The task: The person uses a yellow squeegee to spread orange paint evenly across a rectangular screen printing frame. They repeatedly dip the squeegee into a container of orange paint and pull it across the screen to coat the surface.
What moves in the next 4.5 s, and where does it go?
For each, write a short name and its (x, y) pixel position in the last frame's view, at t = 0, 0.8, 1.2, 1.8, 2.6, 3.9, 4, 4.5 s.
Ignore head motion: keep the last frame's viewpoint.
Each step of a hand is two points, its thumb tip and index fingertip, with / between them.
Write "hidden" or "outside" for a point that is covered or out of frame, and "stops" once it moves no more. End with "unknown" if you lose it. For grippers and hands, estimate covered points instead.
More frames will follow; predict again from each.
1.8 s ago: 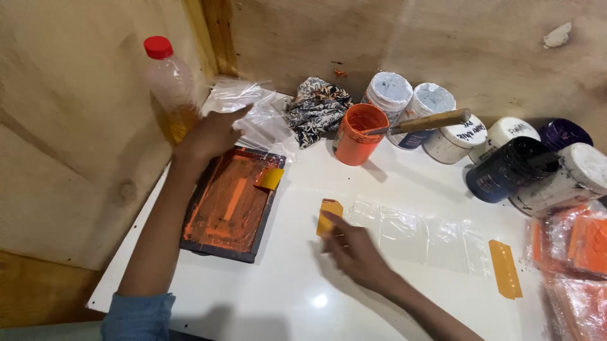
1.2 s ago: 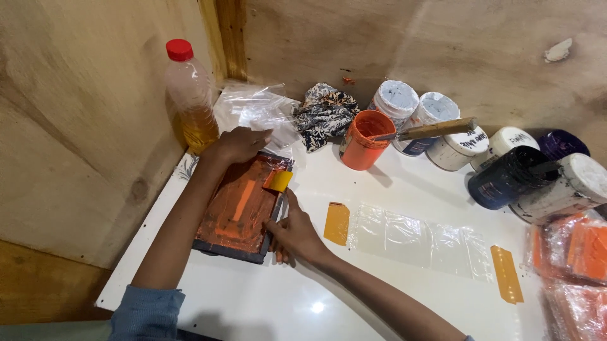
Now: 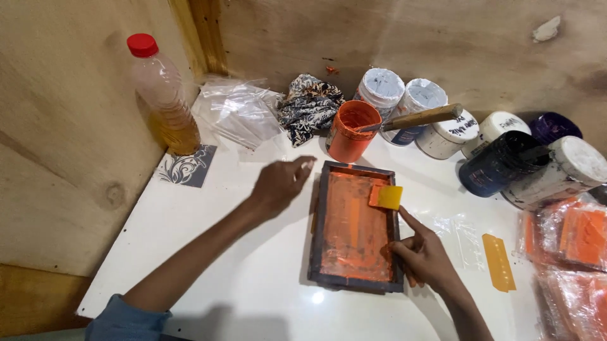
dark screen printing frame with orange mesh: (357, 226) (413, 217) (403, 220) (401, 221) (403, 222) (385, 230) (378, 233) (353, 216)
small yellow squeegee: (386, 197) (441, 191) (423, 191) (419, 191) (420, 191) (406, 195) (399, 196) (380, 190)
small clear plastic bag: (311, 178) (341, 218) (341, 225) (346, 224) (348, 218) hidden hidden hidden
left hand: (309, 163)/(315, 162) (343, 223)/(343, 197) (346, 216)/(349, 208) (343, 211)/(349, 187) (333, 202)/(339, 200) (330, 220)/(336, 198) (333, 219)/(335, 202) (319, 180)/(319, 167)
right hand: (392, 245)/(399, 205) (447, 238)/(450, 200) (439, 238)/(436, 203) (433, 238)/(429, 203) (435, 238)/(429, 202) (424, 244)/(417, 204) (416, 247)/(410, 207) (390, 233)/(392, 201)

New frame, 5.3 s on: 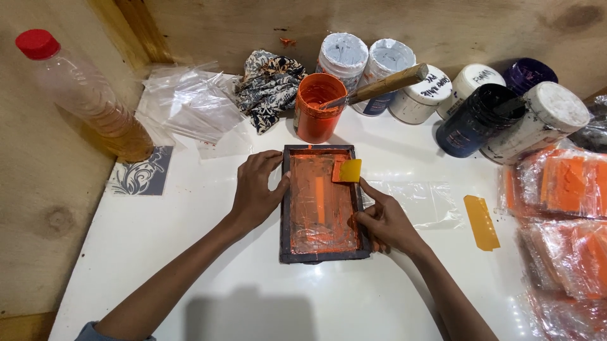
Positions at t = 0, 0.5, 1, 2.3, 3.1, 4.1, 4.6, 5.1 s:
wooden-handled paint spatula: (376, 89) (376, 89) (372, 81) (393, 68) (445, 71) (473, 65) (416, 97) (375, 115)
left hand: (289, 172)/(284, 159) (286, 170)/(280, 155) (297, 123)/(292, 110) (297, 126)/(295, 110) (294, 128)/(296, 126) stops
right hand: (357, 219)/(358, 179) (371, 195)/(381, 162) (380, 80)/(384, 60) (432, 51)/(439, 37) (519, 59)/(516, 54) (584, 64)/(567, 72) (477, 51)/(478, 53) (397, 73)/(395, 69)

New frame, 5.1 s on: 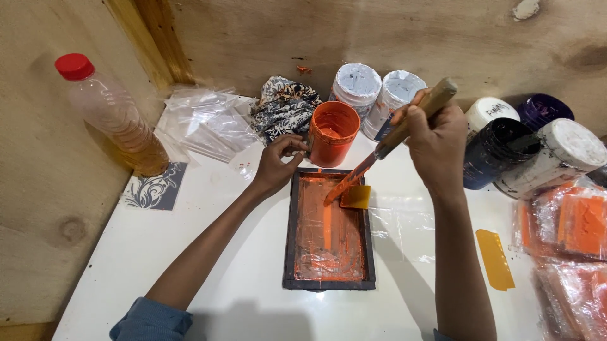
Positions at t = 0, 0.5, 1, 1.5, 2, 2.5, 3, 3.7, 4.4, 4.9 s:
small yellow squeegee: (356, 196) (356, 196) (356, 196) (356, 196) (356, 196) (356, 196) (356, 196) (356, 196) (344, 197) (324, 181)
wooden-handled paint spatula: (387, 145) (400, 142) (389, 144) (454, 131) (453, 110) (388, 115) (386, 125) stops
left hand: (301, 153)/(306, 149) (302, 157)/(308, 150) (301, 156)/(307, 150) (302, 156)/(307, 151) (301, 155)/(307, 150) (300, 155)/(307, 149) (300, 154)/(306, 150) (290, 188)/(296, 169) (297, 202)/(305, 171) (298, 203)/(304, 172)
right hand: (409, 106)/(407, 102) (439, 95)/(439, 94) (421, 98)/(420, 98) (527, 88)/(515, 99) (528, 95)/(521, 108) (423, 93)/(426, 94) (567, 91)/(493, 57) (565, 157)/(543, 173) (352, 201)/(357, 185) (329, 181)/(322, 174)

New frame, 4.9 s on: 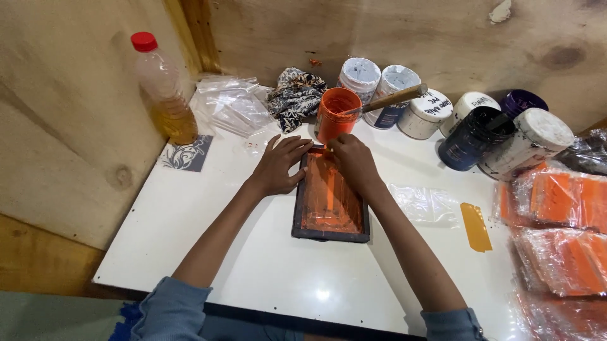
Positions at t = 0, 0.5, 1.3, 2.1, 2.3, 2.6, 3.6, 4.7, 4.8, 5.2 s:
small yellow squeegee: (330, 153) (329, 155) (327, 161) (326, 185) (326, 192) (326, 199) (337, 166) (321, 172) (322, 177) (324, 200)
right hand: (334, 154)/(329, 147) (330, 159)/(331, 158) (332, 163)/(329, 162) (336, 189)/(329, 185) (337, 194)/(329, 190) (336, 200)/(330, 196) (338, 165)/(338, 157) (327, 171)/(325, 171) (327, 177)/(325, 176) (333, 202)/(326, 196)

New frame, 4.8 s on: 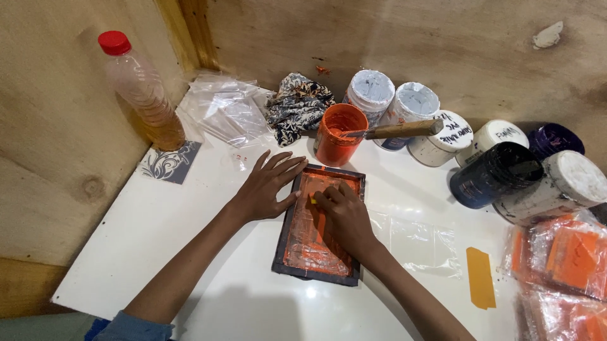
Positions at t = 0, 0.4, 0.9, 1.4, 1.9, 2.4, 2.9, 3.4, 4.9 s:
small yellow squeegee: (315, 201) (314, 228) (317, 250) (330, 176) (326, 210) (320, 261) (356, 190) stops
right hand: (321, 202)/(318, 201) (323, 232)/(316, 225) (322, 256)/(320, 253) (329, 180)/(329, 177) (333, 215)/(329, 211) (333, 265)/(322, 262) (360, 185)/(370, 177) (394, 185)/(378, 180) (391, 184)/(374, 180)

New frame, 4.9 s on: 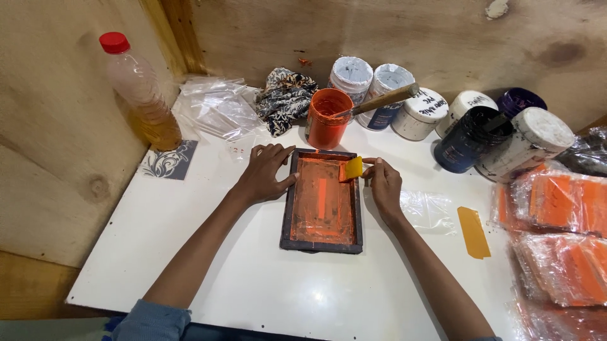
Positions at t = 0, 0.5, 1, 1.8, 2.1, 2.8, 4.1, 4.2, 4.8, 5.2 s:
right hand: (380, 159)/(364, 159) (378, 159)/(362, 160) (378, 159)/(362, 160) (378, 159)/(362, 159) (378, 158)/(361, 159) (378, 159)/(361, 160) (361, 175)/(362, 162) stops

